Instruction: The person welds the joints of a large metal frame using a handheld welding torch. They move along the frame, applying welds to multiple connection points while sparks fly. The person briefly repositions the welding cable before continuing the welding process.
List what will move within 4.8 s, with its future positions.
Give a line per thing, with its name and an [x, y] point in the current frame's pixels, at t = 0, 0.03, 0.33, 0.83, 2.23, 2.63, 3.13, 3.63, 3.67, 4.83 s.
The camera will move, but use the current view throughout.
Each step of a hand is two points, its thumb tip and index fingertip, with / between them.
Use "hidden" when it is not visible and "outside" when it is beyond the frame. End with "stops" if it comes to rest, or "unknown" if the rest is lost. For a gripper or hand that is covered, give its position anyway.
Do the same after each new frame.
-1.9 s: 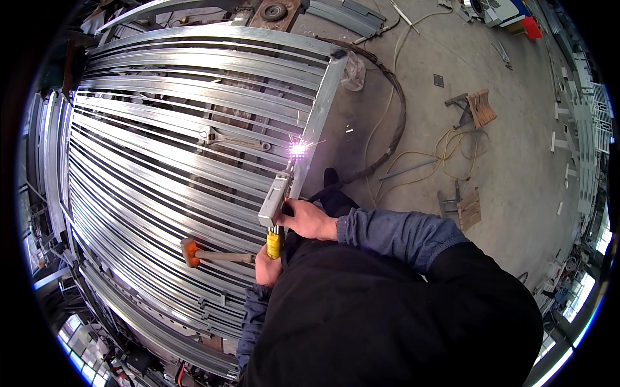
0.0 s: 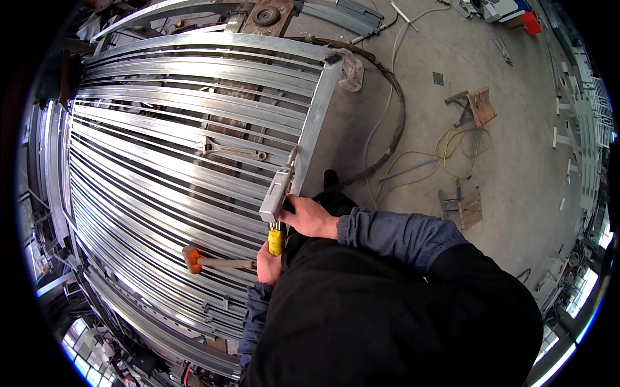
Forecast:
welding torch with yellow-taped handle: [275, 204] [275, 204] [275, 203] [275, 204] [276, 204] [278, 204] [278, 204] [278, 203] [279, 202] [237, 219]
left hand: [290, 245]/[284, 239] [290, 245]/[284, 239] [291, 245]/[284, 238] [290, 246]/[284, 239] [291, 244]/[285, 236] [292, 245]/[286, 239] [292, 245]/[287, 237] [290, 244]/[285, 237] [289, 244]/[286, 236] [279, 270]/[271, 262]
right hand: [278, 214]/[282, 204] [278, 214]/[282, 204] [279, 213]/[283, 204] [279, 214]/[284, 203] [280, 214]/[284, 203] [281, 214]/[284, 202] [281, 213]/[284, 201] [281, 213]/[285, 203] [281, 213]/[285, 202] [312, 230]/[304, 219]

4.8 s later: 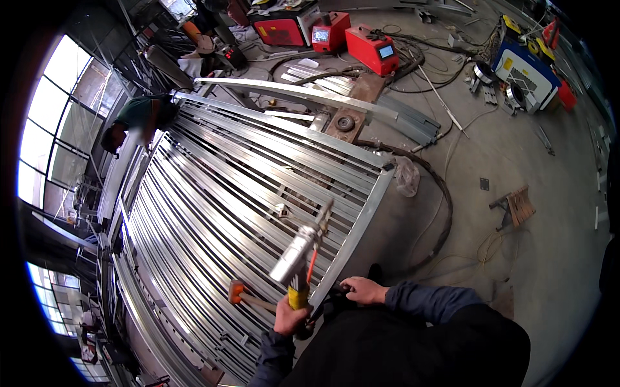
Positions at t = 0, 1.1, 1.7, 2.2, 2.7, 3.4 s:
welding torch with yellow-taped handle: [295, 261] outside [286, 320] [290, 244] [292, 226] [319, 199]
thick sleeved welding cable: [446, 230] [355, 328] [514, 187] [467, 215] [418, 172] [396, 133]
left hand: [312, 307]/[308, 300] [255, 380]/[254, 367] [353, 305]/[345, 294] [360, 241]/[351, 226] [349, 200]/[338, 198] [369, 169]/[350, 176]
right hand: [347, 293]/[343, 285] [359, 291]/[351, 303] [516, 178]/[535, 154] [461, 216]/[460, 210] [419, 160]/[421, 158] [388, 150]/[370, 163]

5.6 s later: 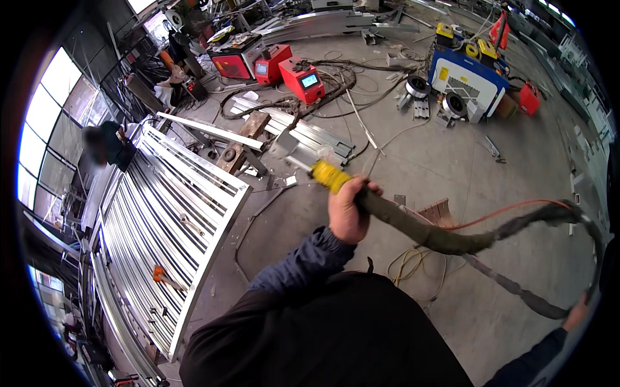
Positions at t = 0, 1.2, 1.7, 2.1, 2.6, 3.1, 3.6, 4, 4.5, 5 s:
welding torch with yellow-taped handle: [300, 157] [203, 235] [212, 239] [206, 233] [98, 247] hidden [142, 336] [163, 343] hidden outside
thick sleeved welding cable: [533, 215] [387, 248] [392, 251] [394, 246] [363, 258] [294, 262] [225, 347] [209, 372] outside outside
left hand: [355, 180]/[361, 177] [241, 238]/[243, 239] [245, 238]/[247, 240] [238, 233]/[243, 236] [134, 264]/[138, 263] [73, 326]/[75, 325] [175, 366]/[169, 351] [185, 376]/[190, 360] outside outside

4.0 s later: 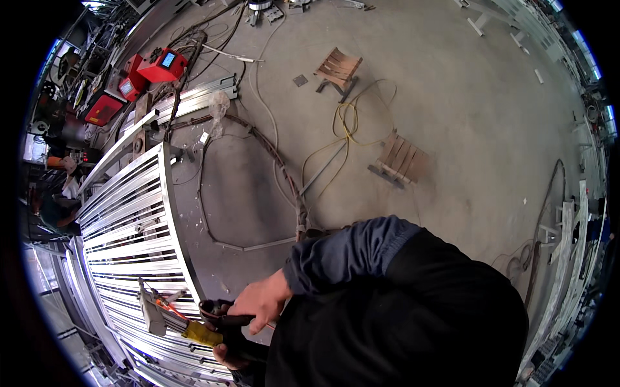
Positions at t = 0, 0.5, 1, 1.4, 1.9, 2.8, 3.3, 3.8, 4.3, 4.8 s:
welding torch with yellow-taped handle: [167, 318] hidden outside outside outside [364, 376] [201, 295] [65, 190] [71, 200] [68, 235]
thick sleeved welding cable: [232, 314] [289, 289] [352, 304] [321, 303] [374, 289] [467, 235] [356, 209] [290, 157] [144, 184] [165, 194]
left hand: [218, 346]/[209, 321] outside outside [306, 384]/[287, 371] outside [415, 340]/[393, 336] [267, 331]/[248, 302] [101, 235]/[101, 226] [90, 210]/[90, 203] [86, 239]/[88, 231]
right hand: [251, 315]/[242, 309] [272, 224]/[273, 232] [353, 278]/[353, 280] [313, 286]/[316, 291] [367, 264]/[373, 268] [466, 203]/[466, 205] [429, 167]/[427, 168] [292, 156]/[291, 148] [94, 182]/[92, 172] [175, 188]/[186, 186]

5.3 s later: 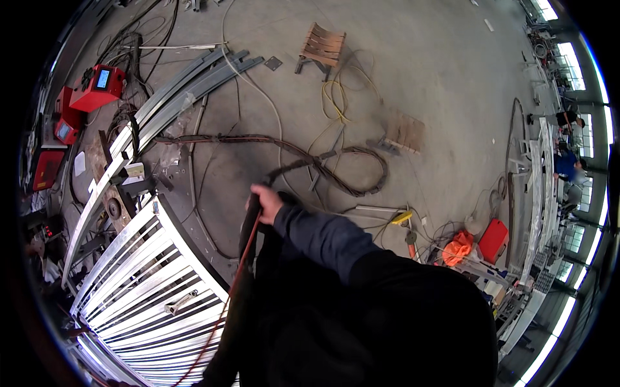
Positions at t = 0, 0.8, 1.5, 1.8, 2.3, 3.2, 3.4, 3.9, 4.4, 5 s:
welding torch with yellow-taped handle: outside hidden [191, 340] [223, 335] [217, 326] [215, 319] stops
thick sleeved welding cable: [257, 201] [349, 296] [216, 245] stops
right hand: [257, 184]/[253, 195] [357, 275]/[351, 278] [237, 363]/[210, 343] [242, 351]/[227, 338] [223, 339]/[221, 328] [220, 332]/[223, 324] stops

